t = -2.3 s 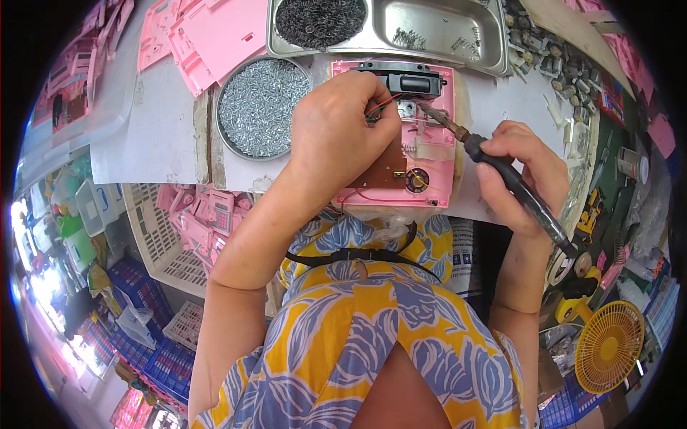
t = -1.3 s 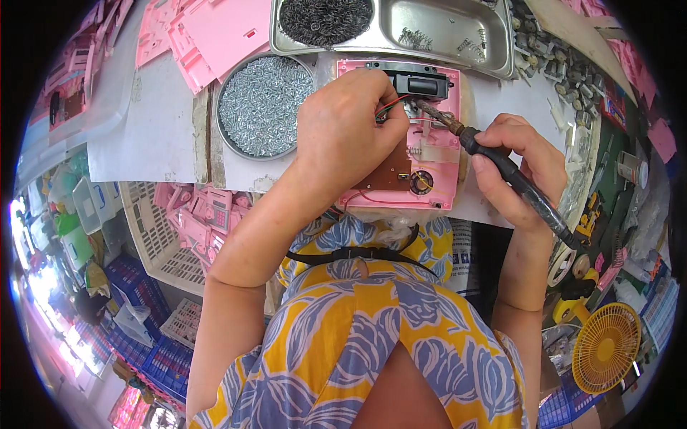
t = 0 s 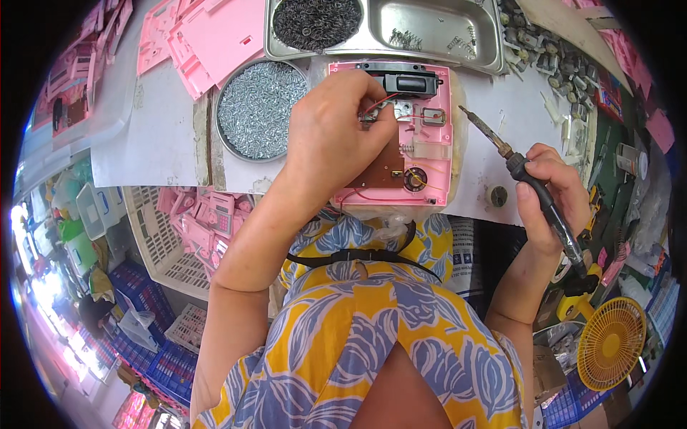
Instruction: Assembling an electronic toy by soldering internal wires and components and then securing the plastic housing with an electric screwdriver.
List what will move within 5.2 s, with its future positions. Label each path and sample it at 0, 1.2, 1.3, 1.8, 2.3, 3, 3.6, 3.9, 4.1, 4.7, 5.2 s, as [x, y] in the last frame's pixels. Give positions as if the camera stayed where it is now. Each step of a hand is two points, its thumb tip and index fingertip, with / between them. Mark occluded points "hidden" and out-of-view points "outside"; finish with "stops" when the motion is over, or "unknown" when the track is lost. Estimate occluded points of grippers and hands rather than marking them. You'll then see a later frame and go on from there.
black soldering iron: [529, 182] [545, 194] [547, 196] [549, 195] [533, 216] [497, 222] [509, 228] [504, 228] [500, 228] [560, 250] [612, 305]
left hand: [382, 108]/[373, 97] [400, 191]/[416, 184] [396, 199]/[416, 189] [411, 180]/[417, 171] [407, 170]/[416, 162] [402, 175]/[416, 165] [397, 179]/[421, 167] [393, 182]/[419, 171] [395, 185]/[419, 172] [390, 187]/[409, 175] [388, 177]/[414, 165]
right hand: [516, 186]/[530, 166] [536, 202]/[553, 182] [538, 202]/[555, 183] [539, 203]/[556, 186] [523, 225]/[538, 204] [480, 226]/[488, 208] [498, 234]/[508, 214] [492, 236]/[502, 215] [487, 238]/[496, 217] [558, 252]/[567, 235] [620, 295]/[619, 295]

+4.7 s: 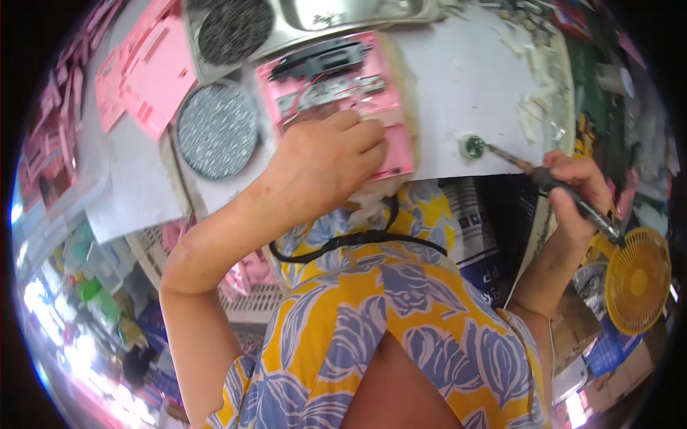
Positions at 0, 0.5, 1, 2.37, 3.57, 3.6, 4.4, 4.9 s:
black soldering iron: [557, 188] [632, 235] hidden hidden hidden hidden hidden hidden
left hand: [355, 169]/[370, 151] [348, 159]/[371, 140] [358, 152]/[367, 128] [339, 122]/[339, 110] [348, 117]/[378, 85] [348, 117]/[379, 84] [330, 131]/[356, 97] [306, 151]/[334, 115]
right hand: [555, 191]/[560, 169] [637, 223]/[636, 223] [525, 166]/[522, 143] [377, 85]/[399, 80] [410, 79]/[407, 82] [408, 80]/[405, 82] [389, 83]/[391, 86] [408, 55]/[409, 49]

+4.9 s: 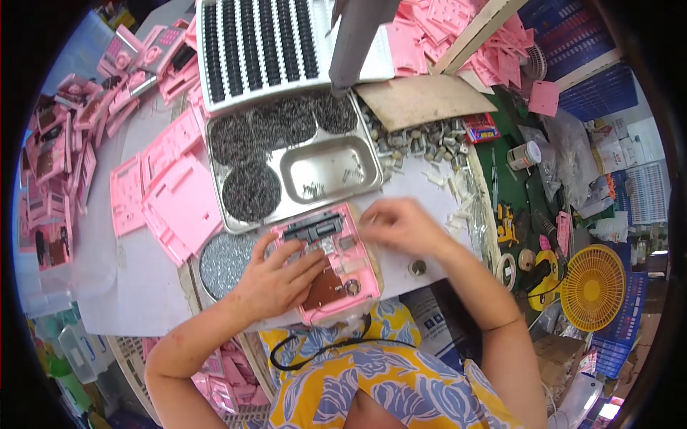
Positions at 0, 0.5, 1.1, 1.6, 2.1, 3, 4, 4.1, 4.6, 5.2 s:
pink plastic back cover: hidden hidden [479, 207] [328, 234] [325, 262] stops
grey electric screwdriver: [360, 32] [360, 32] hidden hidden hidden hidden [458, 257] [469, 257] [454, 222] [487, 278]
left hand: [303, 286]/[324, 261] [315, 301]/[332, 263] [331, 295]/[347, 259] [323, 260]/[307, 220] [311, 286]/[275, 245] [238, 257]/[230, 260] [323, 294]/[317, 290] [324, 293]/[318, 290] [240, 274]/[232, 271] [228, 246]/[222, 249]
right hand: [370, 214]/[371, 208] [421, 53]/[423, 50] [525, 168]/[511, 147] [389, 241]/[392, 187] [365, 274]/[356, 234] [311, 46]/[316, 15] [341, 335]/[334, 288] [348, 338]/[339, 289] [368, 279]/[342, 238] [404, 314]/[408, 286]

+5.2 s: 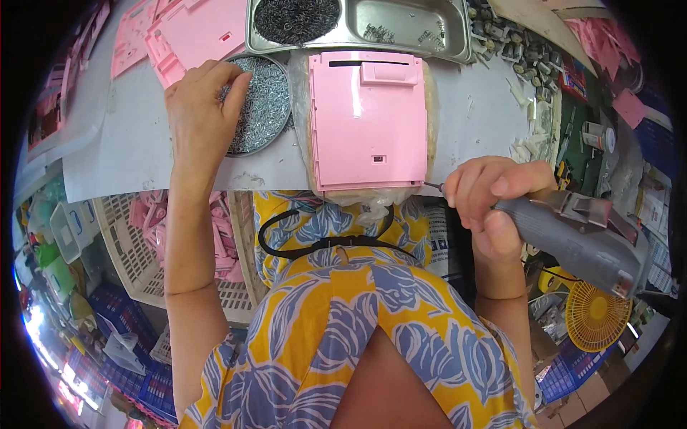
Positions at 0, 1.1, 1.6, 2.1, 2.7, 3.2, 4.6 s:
grey electric screwdriver: [553, 228] [588, 199] [590, 198] [564, 137] [580, 83] [542, 28] outside
left hand: [244, 74]/[234, 79] [422, 166]/[426, 157] [420, 155]/[419, 144] [409, 136]/[405, 130] [337, 89]/[330, 78] [242, 88]/[237, 90] [256, 89]/[246, 93]
right hand: [478, 224]/[500, 186] [561, 222]/[574, 167] [548, 191]/[566, 148] [504, 129]/[513, 99] [533, 68]/[534, 41] [480, 22]/outside [316, 2]/outside

